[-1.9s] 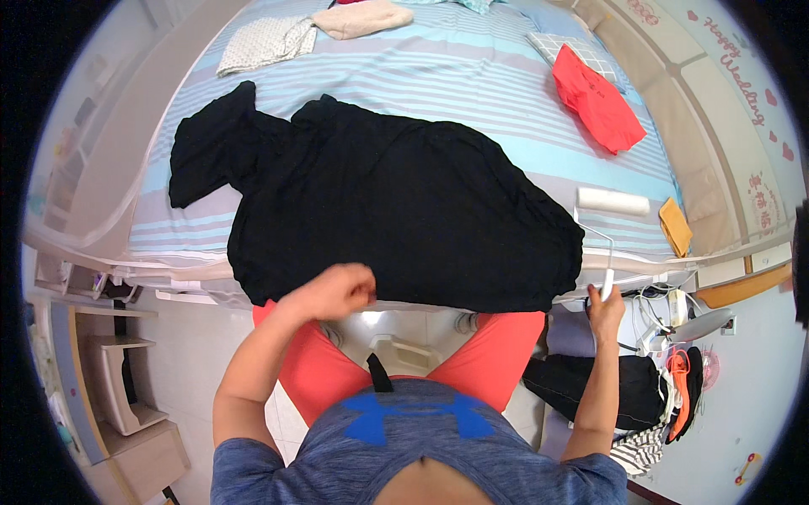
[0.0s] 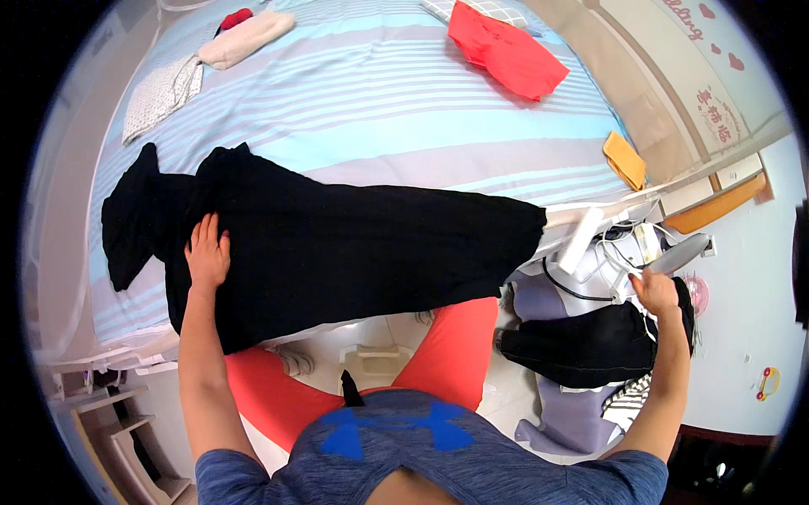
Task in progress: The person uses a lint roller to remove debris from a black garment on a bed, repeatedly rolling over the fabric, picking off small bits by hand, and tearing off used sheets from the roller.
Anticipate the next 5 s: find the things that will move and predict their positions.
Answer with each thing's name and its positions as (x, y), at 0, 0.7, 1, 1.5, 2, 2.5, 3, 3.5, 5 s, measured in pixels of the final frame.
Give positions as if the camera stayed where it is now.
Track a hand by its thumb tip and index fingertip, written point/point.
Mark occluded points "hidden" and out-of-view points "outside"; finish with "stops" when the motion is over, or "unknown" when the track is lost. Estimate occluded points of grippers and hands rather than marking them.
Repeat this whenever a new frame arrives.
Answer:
long black lace-up dress: (348, 252) (346, 266) (353, 261) (363, 248) (366, 255) (370, 253) (347, 237) stops
white lint roller: (588, 249) (555, 157) (556, 149) (556, 149) (556, 149) (556, 149) (555, 160) (615, 151) (575, 176)
left hand: (222, 233)/(213, 212) (238, 178)/(243, 158) (234, 160)/(234, 153) (191, 150)/(192, 152) (202, 152)/(200, 154) (202, 155)/(197, 157) (285, 154)/(283, 127) (307, 165)/(305, 142) (301, 163)/(302, 142)
right hand: (632, 277)/(647, 283) (559, 201)/(569, 211) (549, 216)/(554, 226) (544, 152)/(545, 169) (517, 165)/(527, 173) (520, 130)/(530, 129) (562, 211)/(577, 211) (606, 189)/(616, 181) (611, 222)/(615, 220)

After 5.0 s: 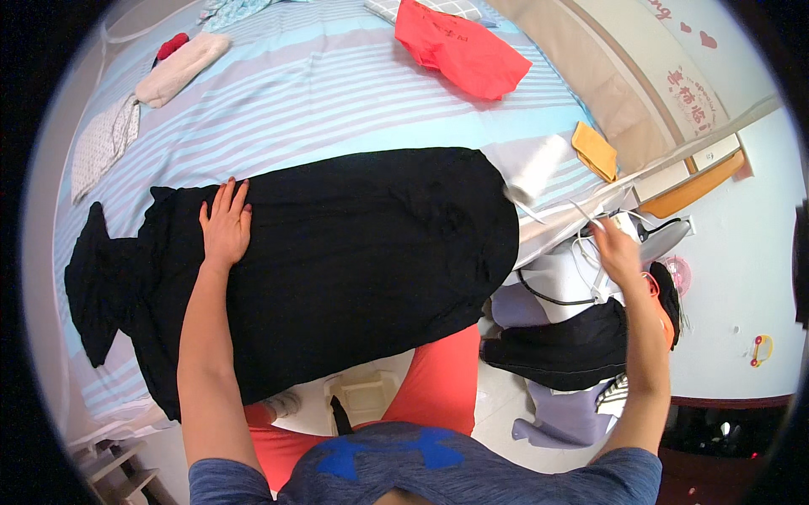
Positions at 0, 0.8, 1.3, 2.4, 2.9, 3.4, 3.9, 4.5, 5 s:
white lint roller: (546, 186) (566, 239) (265, 273) (414, 270) (284, 317) (565, 268) (183, 363) (537, 303) (157, 266)
left hand: (245, 207)/(243, 183) (243, 206)/(241, 182) (189, 280)/(180, 253) (164, 304)/(158, 282) unknown
right hand: (588, 229)/(592, 225) (609, 265)/(621, 264) (373, 269)/(387, 258) (503, 294)/(509, 284) (366, 301)/(382, 283) (612, 295)/(624, 291) (253, 344)/(265, 327) (590, 319)/(604, 317) (221, 260)/(244, 247)

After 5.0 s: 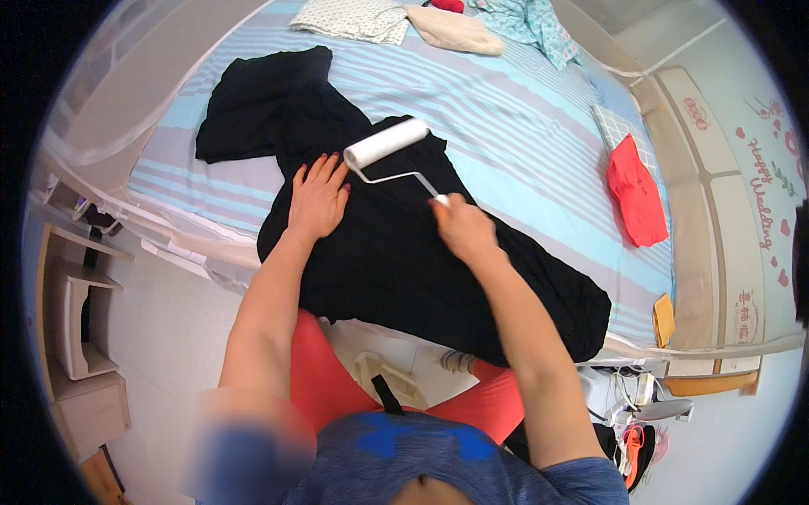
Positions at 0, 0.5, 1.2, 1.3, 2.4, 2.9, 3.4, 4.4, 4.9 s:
long black lace-up dress: (417, 252) (426, 269) (421, 264) (422, 264) (417, 270) (435, 270) (432, 264) (453, 276) (469, 282)
white lint roller: (392, 157) (440, 230) (465, 284) (466, 285) (532, 338) (617, 347) (526, 227) (389, 58) (596, 44)
left hand: (345, 186)/(345, 160) (338, 182)/(342, 161) (335, 185)/(342, 165) (335, 184)/(342, 164) (355, 155)/(343, 161) (458, 175)/(454, 175) (349, 250)/(343, 236) (384, 351)/(381, 346) (349, 347)/(347, 343)
right hand: (437, 204)/(454, 211) (492, 265)/(511, 269) (522, 316)/(540, 316) (522, 316)/(540, 316) (571, 371)/(582, 370) (608, 390)/(604, 396) (562, 299)/(561, 280) (425, 123)/(411, 117) (594, 55)/(582, 51)

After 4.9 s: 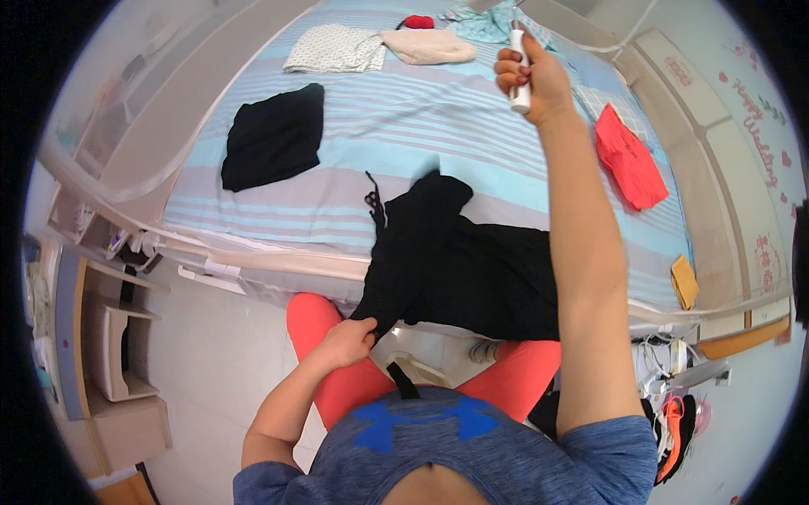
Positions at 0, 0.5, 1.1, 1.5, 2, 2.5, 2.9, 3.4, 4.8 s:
long black lace-up dress: (480, 271) (454, 269) (442, 278) (422, 282) (469, 237) (419, 242) (422, 244) (429, 253) (419, 242)
white lint roller: (512, 28) (619, 189) (619, 224) stops
left hand: (369, 332)/(367, 330) (235, 239)/(259, 223) (209, 227)/(227, 219) (186, 241)/(198, 234) (122, 141)/(136, 131) (254, 180)/(250, 178) (273, 282)/(272, 295) (247, 278)/(242, 284) (351, 103)/(345, 104)
right hand: (517, 38)/(507, 38) (610, 220)/(616, 209) (528, 338)/(541, 327) (592, 315)/(593, 313) (726, 254)/(724, 249) (568, 215)/(579, 206) (562, 304)/(578, 306) (578, 308)/(584, 310) (594, 225)/(597, 228)

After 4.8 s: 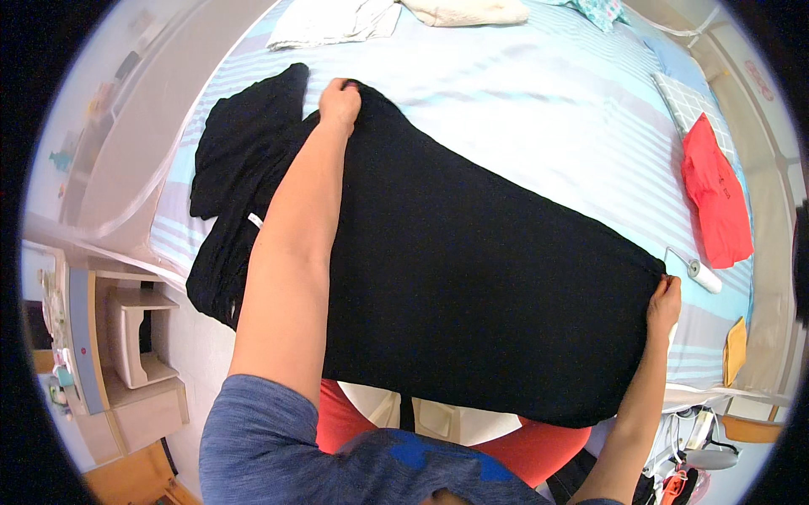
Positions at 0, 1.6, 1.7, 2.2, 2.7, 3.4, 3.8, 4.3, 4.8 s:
long black lace-up dress: (436, 278) (418, 278) stops
white lint roller: (698, 279) (499, 243) (531, 235) (422, 282) (416, 379) (421, 442) (407, 441) (407, 429) (479, 373)
left hand: (347, 84)/(342, 84) (306, 215)/(301, 188) (304, 213)/(298, 187) (398, 350)/(413, 300) (379, 433)/(404, 388) (385, 448)/(413, 432) (390, 450)/(416, 426) (392, 440)/(417, 408) (375, 387)/(393, 343)
right hand: (663, 276)/(665, 279) (535, 390)/(554, 367) (525, 399)/(533, 382) (525, 440)/(510, 434) (520, 482)/(521, 475) (479, 492)/(495, 482) (479, 493)/(501, 489) (479, 489)/(500, 485) (518, 460)/(521, 453)

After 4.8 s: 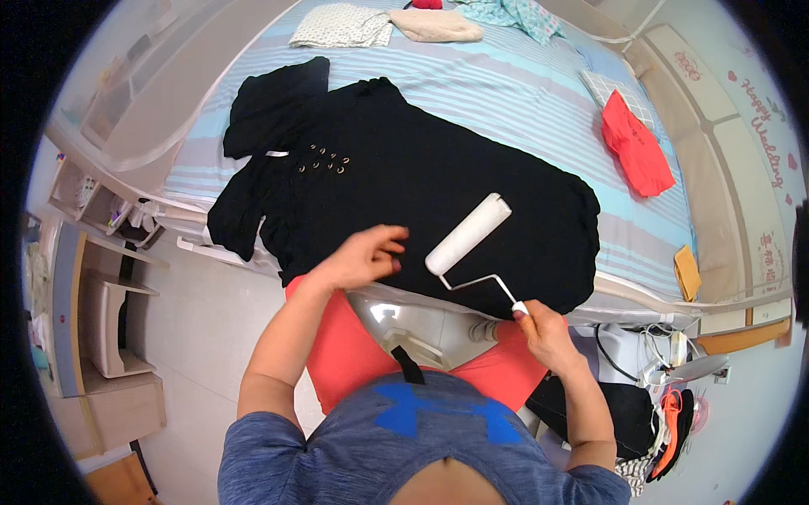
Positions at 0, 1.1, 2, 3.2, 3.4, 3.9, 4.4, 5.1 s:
white lint roller: (470, 249) (556, 280) (565, 266) (621, 331) (647, 305) (516, 192) (634, 301) (565, 240)
left hand: (392, 266)/(404, 228) (330, 156)/(329, 138) (402, 145)/(403, 127) (406, 191)/(408, 168) (429, 175)/(429, 152) (446, 174)/(446, 154) (447, 169)/(447, 150) unknown
right hand: (519, 315)/(520, 314) (604, 318)/(599, 303) (606, 300)/(603, 294) (637, 374)/(642, 364) (652, 353)/(655, 344) (556, 227)/(553, 225) (659, 334)/(659, 335) (600, 279)/(598, 275)

